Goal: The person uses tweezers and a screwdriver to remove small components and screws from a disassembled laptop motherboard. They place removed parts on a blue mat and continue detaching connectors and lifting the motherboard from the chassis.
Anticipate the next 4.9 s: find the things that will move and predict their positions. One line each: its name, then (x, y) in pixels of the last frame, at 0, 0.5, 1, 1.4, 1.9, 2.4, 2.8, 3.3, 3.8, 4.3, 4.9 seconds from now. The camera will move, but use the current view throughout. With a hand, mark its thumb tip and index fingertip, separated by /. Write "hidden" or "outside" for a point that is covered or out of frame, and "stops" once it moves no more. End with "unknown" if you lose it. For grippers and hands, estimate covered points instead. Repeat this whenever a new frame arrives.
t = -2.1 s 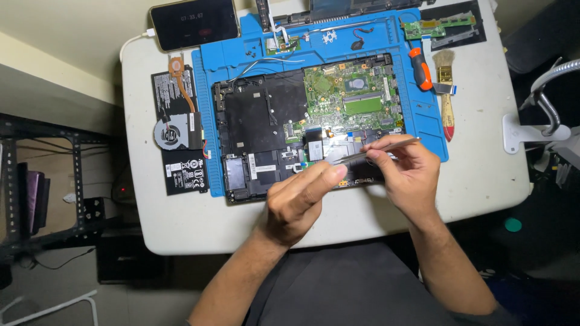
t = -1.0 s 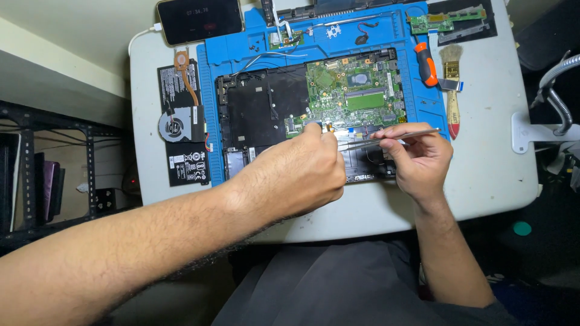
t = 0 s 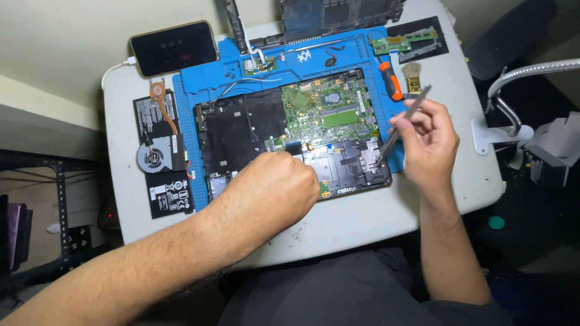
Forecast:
metal tweezers: (403, 124) (383, 113) (386, 121) stops
precision screwdriver with blue cap: hidden hidden hidden hidden hidden (230, 172) (227, 171) (249, 170) (279, 160) (304, 166) (340, 173)
left hand: (281, 183)/(282, 210) (284, 183)/(292, 192) (299, 176)/(306, 175) (282, 185)/(310, 176) (306, 176)/(304, 151) (224, 169)/(187, 148) (212, 168)/(178, 153) (242, 169)/(213, 148) (288, 162)/(276, 142) (315, 167)/(326, 153) (337, 177)/(367, 172)
right hand: (400, 119)/(407, 103) (379, 119)/(386, 105) (305, 187)/(321, 182) (309, 183)/(312, 166) (306, 176)/(309, 170) (309, 188)/(307, 170) (307, 178)/(306, 174) (319, 158)/(315, 153) (325, 171)/(322, 168) (322, 174)/(327, 175) (327, 187)/(334, 168)

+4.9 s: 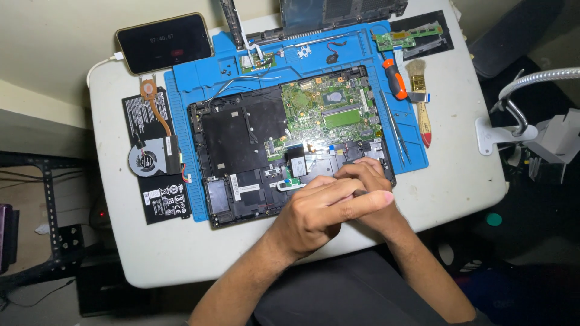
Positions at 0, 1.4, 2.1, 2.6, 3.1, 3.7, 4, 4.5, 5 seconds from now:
precision screwdriver with blue cap: (357, 194) (326, 204) hidden hidden (269, 183) (279, 186) (281, 197) (278, 201) hidden
left hand: (354, 197)/(386, 195) (352, 211)/(360, 200) (344, 207)/(366, 199) (330, 194)/(333, 187) (264, 182)/(216, 165) (278, 183)/(248, 159) (299, 196)/(289, 181) (293, 200)/(286, 188) (301, 225)/(325, 222)
right hand: (334, 195)/(342, 176) (340, 191)/(351, 169) (337, 189)/(337, 178) (338, 187)/(334, 174) (338, 188)/(337, 187) (347, 175)/(344, 172) (341, 182)/(338, 179) (336, 183)/(333, 182) (307, 208)/(309, 204)

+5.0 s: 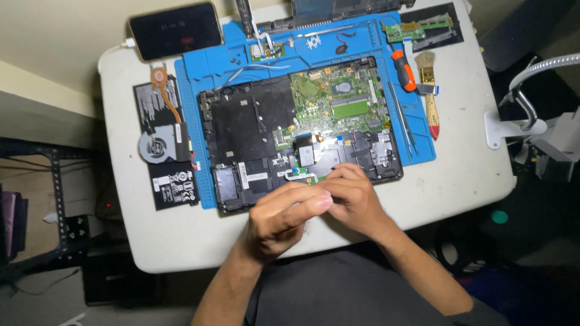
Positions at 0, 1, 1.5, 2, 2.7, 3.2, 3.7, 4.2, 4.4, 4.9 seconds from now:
precision screwdriver with blue cap: hidden hidden hidden (307, 201) (273, 189) (255, 183) (272, 179) hidden hidden hidden
left hand: (310, 206)/(335, 202) (332, 211)/(341, 200) (329, 205)/(332, 194) (323, 208)/(337, 199) (307, 188)/(291, 172) (246, 176)/(195, 161) (270, 174)/(226, 157) (341, 180)/(334, 165) (338, 180)/(334, 164) (350, 210)/(380, 200)
right hand: (313, 196)/(315, 192) (324, 199)/(319, 162) (317, 193)/(323, 164) (321, 191)/(322, 168) (322, 186)/(315, 164) (321, 194)/(320, 189) (326, 181)/(326, 173) (358, 168)/(354, 159) (359, 169)/(356, 160) (350, 187)/(345, 173)

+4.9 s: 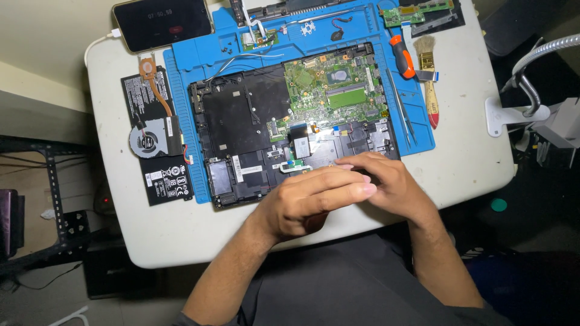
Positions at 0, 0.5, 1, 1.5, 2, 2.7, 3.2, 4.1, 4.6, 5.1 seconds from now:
precision screwdriver with blue cap: hidden hidden (364, 186) (358, 187) (352, 188) (302, 173) (275, 164) (216, 163) stops
small green circuit board with white ribbon cable: (318, 176) (318, 176) (318, 176) (318, 176) (318, 176) (318, 176) (318, 176) (320, 181) (320, 184) (319, 52)
left hand: (342, 202)/(374, 192) (352, 195)/(386, 191) (363, 196)/(385, 190) (361, 184)/(383, 188) (350, 187)/(369, 192) (351, 184)/(359, 176) (268, 154)/(212, 139) (192, 155)/(147, 159) (191, 156)/(148, 160) (197, 159)/(158, 159)
right hand: (346, 178)/(340, 163) (336, 184)/(343, 160) (334, 184)/(347, 164) (336, 185)/(350, 152) (341, 186)/(353, 151) (346, 189)/(351, 156) (343, 183)/(344, 182) (323, 192)/(329, 169) (324, 187)/(329, 182) (326, 39)/(323, 40)

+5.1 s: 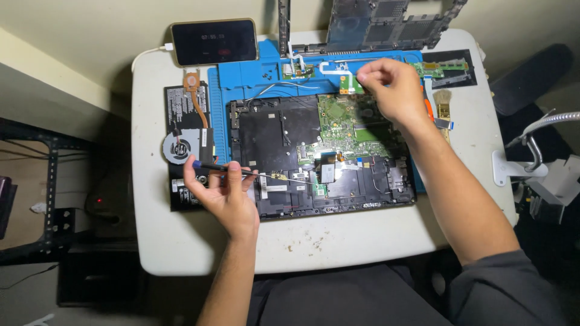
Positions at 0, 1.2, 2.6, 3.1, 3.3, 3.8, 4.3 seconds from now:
precision screwdriver with blue cap: (253, 173) (196, 168) (228, 153) (231, 169) stops
small green circuit board with white ribbon cable: (350, 85) (309, 73) stops
opened black laptop with green motherboard: (322, 155) (322, 155) (322, 155) (322, 155) (322, 155) (336, 158) (339, 154)
left hand: (232, 165)/(194, 160) (197, 193)/(190, 195) (240, 174)/(234, 174) (328, 218)/(321, 212) (331, 218)/(322, 211) (326, 209)/(330, 209) (328, 205)/(333, 208)
right hand: (362, 76)/(359, 76) (385, 130)/(387, 124) (377, 177)/(382, 168) (369, 215)/(370, 208) (365, 213)/(371, 204) (366, 213)/(377, 209) (330, 252)/(334, 217)

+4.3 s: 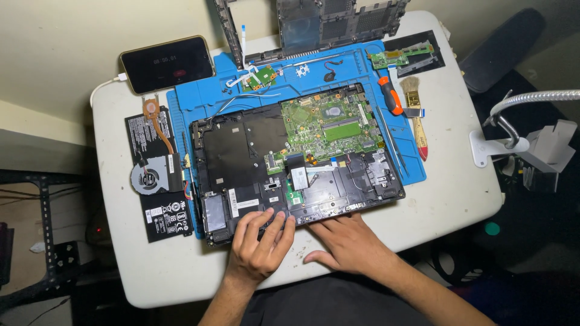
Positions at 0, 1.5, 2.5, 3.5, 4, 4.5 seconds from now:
opened black laptop with green motherboard: (294, 161) (277, 131) (288, 170) stops
left hand: (286, 216)/(291, 219) (244, 168)/(262, 160) (282, 236)/(290, 227) (278, 177)/(278, 156) (276, 183)/(270, 159) (201, 191)/(187, 193)
right hand: (304, 259)/(307, 222) (294, 259)/(288, 211) (342, 243)/(326, 219) (362, 172)/(369, 141) (352, 176)/(356, 148) (314, 227)/(308, 191)

